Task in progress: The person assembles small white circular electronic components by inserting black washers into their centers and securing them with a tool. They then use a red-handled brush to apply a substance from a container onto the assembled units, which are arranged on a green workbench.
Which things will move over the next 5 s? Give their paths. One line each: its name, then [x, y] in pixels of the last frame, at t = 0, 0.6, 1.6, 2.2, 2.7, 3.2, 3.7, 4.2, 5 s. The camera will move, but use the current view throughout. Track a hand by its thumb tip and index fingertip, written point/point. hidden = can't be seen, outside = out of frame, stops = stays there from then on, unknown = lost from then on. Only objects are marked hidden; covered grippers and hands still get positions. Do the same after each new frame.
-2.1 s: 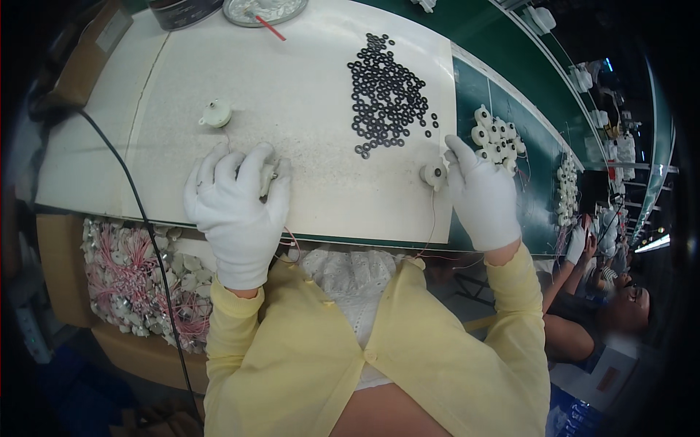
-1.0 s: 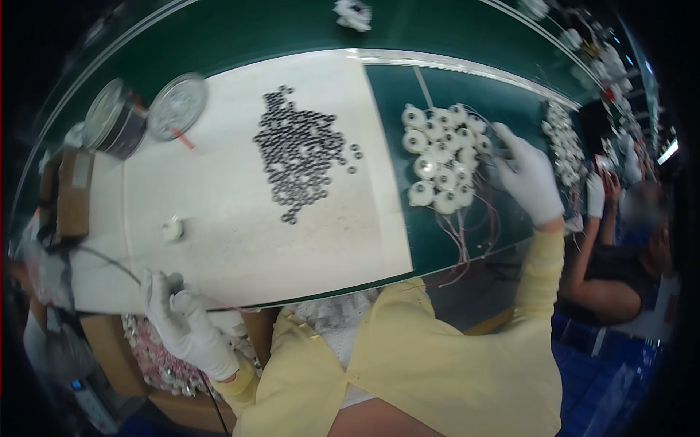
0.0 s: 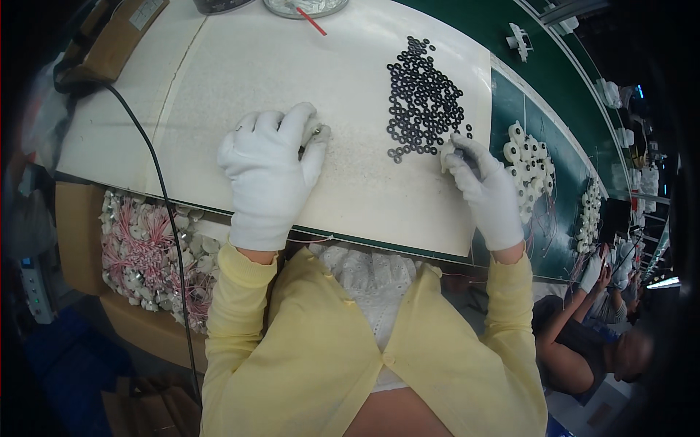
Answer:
white round motor with wires: [450, 156] [448, 158] [451, 192] [469, 210] [545, 203] hidden hidden hidden hidden
white round motor with wires: [312, 132] [313, 133] [311, 131] [298, 134] [293, 141] [477, 249] [470, 239] [464, 246] [449, 246]
bundle of white motors with red wires: hidden hidden hidden hidden hidden hidden [141, 258] [155, 321] hidden
left hand: [314, 132]/[308, 114] [319, 135]/[309, 117] [317, 134]/[309, 113] [304, 132]/[299, 107] [306, 147]/[301, 117] [414, 251]/[431, 213] [166, 278]/[137, 277] [133, 361]/[158, 360] unknown
right hand: [455, 163]/[452, 144] [452, 152]/[452, 143] [463, 185]/[462, 178] [462, 214]/[478, 192] [546, 220]/[561, 199] [522, 215]/[457, 206] [503, 210]/[449, 224] [495, 220]/[438, 226] [475, 222]/[425, 219]

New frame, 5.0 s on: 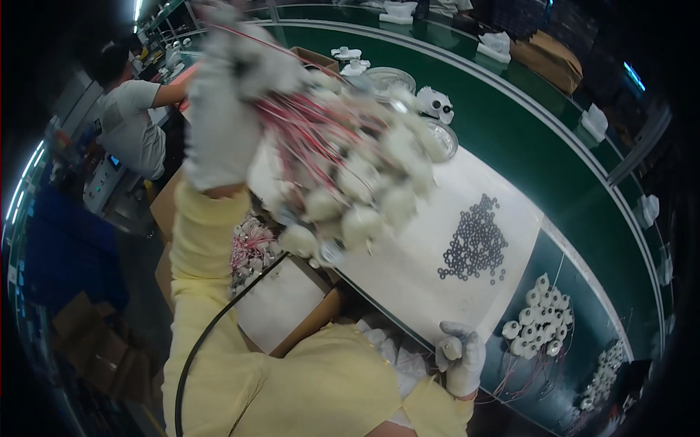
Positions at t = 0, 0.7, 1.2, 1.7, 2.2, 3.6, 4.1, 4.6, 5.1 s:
white round motor with wires: [450, 350] [470, 342] [471, 292] [467, 277] [464, 293] [541, 350] stops
bundle of white motors with red wires: [339, 158] [324, 166] [319, 169] stops
left hand: [220, 33]/[246, 63] [314, 121]/[310, 110] [224, 198]/[224, 187] [240, 213]/[235, 198] [254, 237]/[257, 242] [499, 350]/[535, 322] [497, 347]/[538, 318] [493, 329]/[538, 289] [496, 319]/[535, 276]
right hand: [475, 334]/[440, 328] [482, 326]/[469, 321] [476, 299]/[480, 283] [477, 291]/[470, 270] [473, 305]/[467, 287] [537, 348]/[547, 341] [541, 353]/[549, 349] [553, 359]/[557, 352] [574, 349]/[581, 335]

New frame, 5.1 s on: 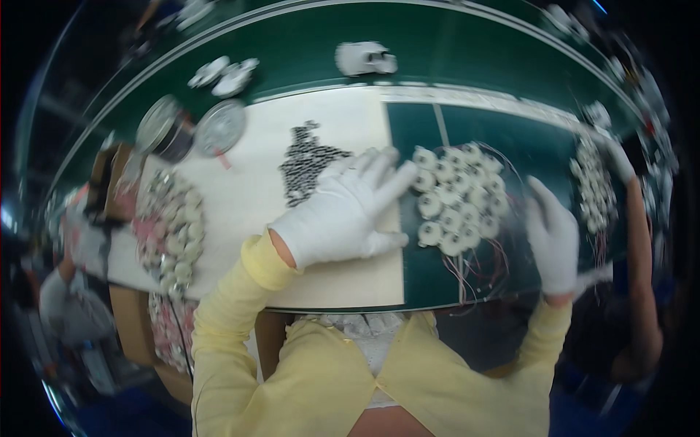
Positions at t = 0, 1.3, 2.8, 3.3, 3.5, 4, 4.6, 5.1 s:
red-handled brush: [223, 160] [227, 121] [233, 126] [268, 91] [462, 94] [453, 152] stops
left hand: [397, 237]/[407, 163] [273, 286]/[260, 260] [271, 284]/[262, 262] [264, 284]/[257, 261] [257, 289]/[255, 263] [246, 279]/[244, 260] [237, 278]/[238, 259] [235, 279]/[236, 259]
right hand: [531, 201]/[530, 180] [229, 124]/[229, 122] [253, 116]/[240, 127] [306, 49]/[282, 62] [521, 77]/[484, 74] [492, 148]/[469, 143] [485, 146]/[461, 144] [485, 147]/[461, 144]

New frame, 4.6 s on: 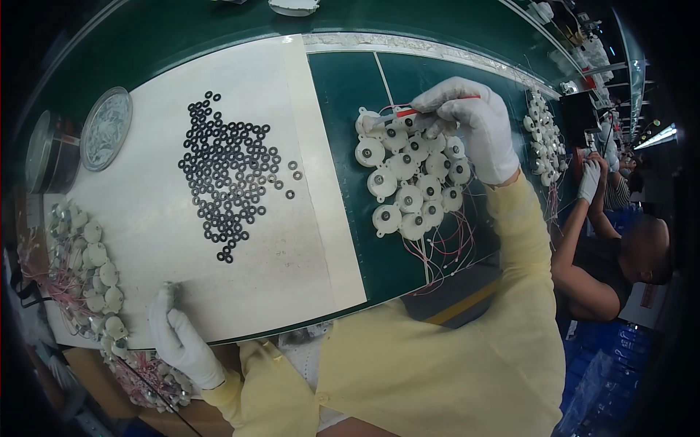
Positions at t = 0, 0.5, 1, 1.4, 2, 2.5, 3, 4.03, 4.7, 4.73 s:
red-handled brush: [407, 111] [408, 114] [423, 113] [428, 123] [440, 125] [407, 140] [422, 140] [444, 157] [449, 146] [449, 146]
right hand: [449, 106]/[416, 103] [447, 106]/[416, 103] [464, 108]/[435, 103] [469, 120]/[440, 114] [479, 126]/[451, 118] [446, 134]/[416, 130] [462, 137]/[433, 130] [478, 156]/[453, 147] [483, 129]/[458, 129] [483, 129]/[458, 129]

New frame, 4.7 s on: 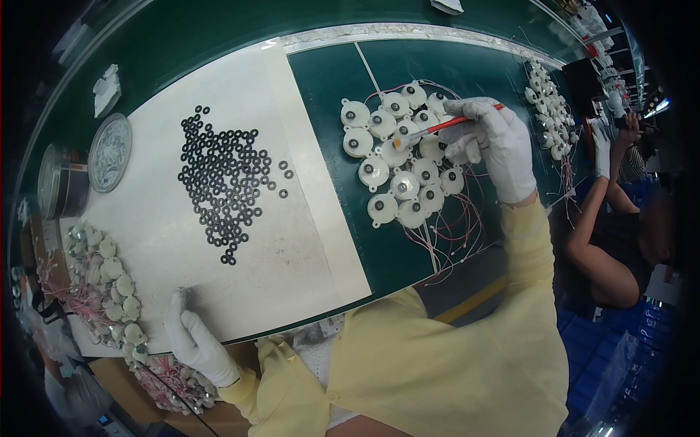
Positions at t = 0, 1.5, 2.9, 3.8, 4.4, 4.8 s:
red-handled brush: [442, 126] [444, 115] [449, 92] [451, 84] [459, 108] [461, 116]
right hand: [475, 103]/[449, 107] [478, 94]/[452, 98] [482, 74]/[455, 74] [485, 70]/[459, 72] [490, 102]/[467, 98] [488, 118]/[466, 109]

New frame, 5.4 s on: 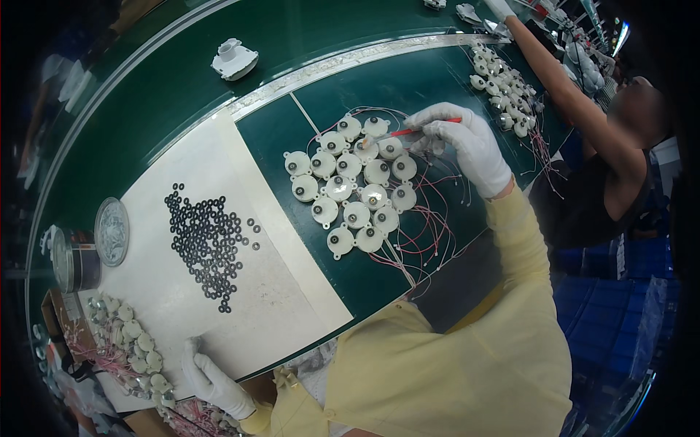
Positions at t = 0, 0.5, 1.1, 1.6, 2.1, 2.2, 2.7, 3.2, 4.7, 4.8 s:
red-handled brush: [406, 131] [421, 123] [411, 115] [427, 120] [428, 143] [428, 143] [439, 143] [425, 158] [423, 168] [425, 168]
right hand: [434, 125]/[410, 125] [446, 118]/[422, 115] [439, 111]/[416, 106] [460, 117]/[435, 112] [457, 139]/[434, 135] [458, 140]/[434, 136] [468, 143]/[446, 136] [453, 156]/[430, 151] [451, 165]/[428, 160] [453, 167]/[430, 161]

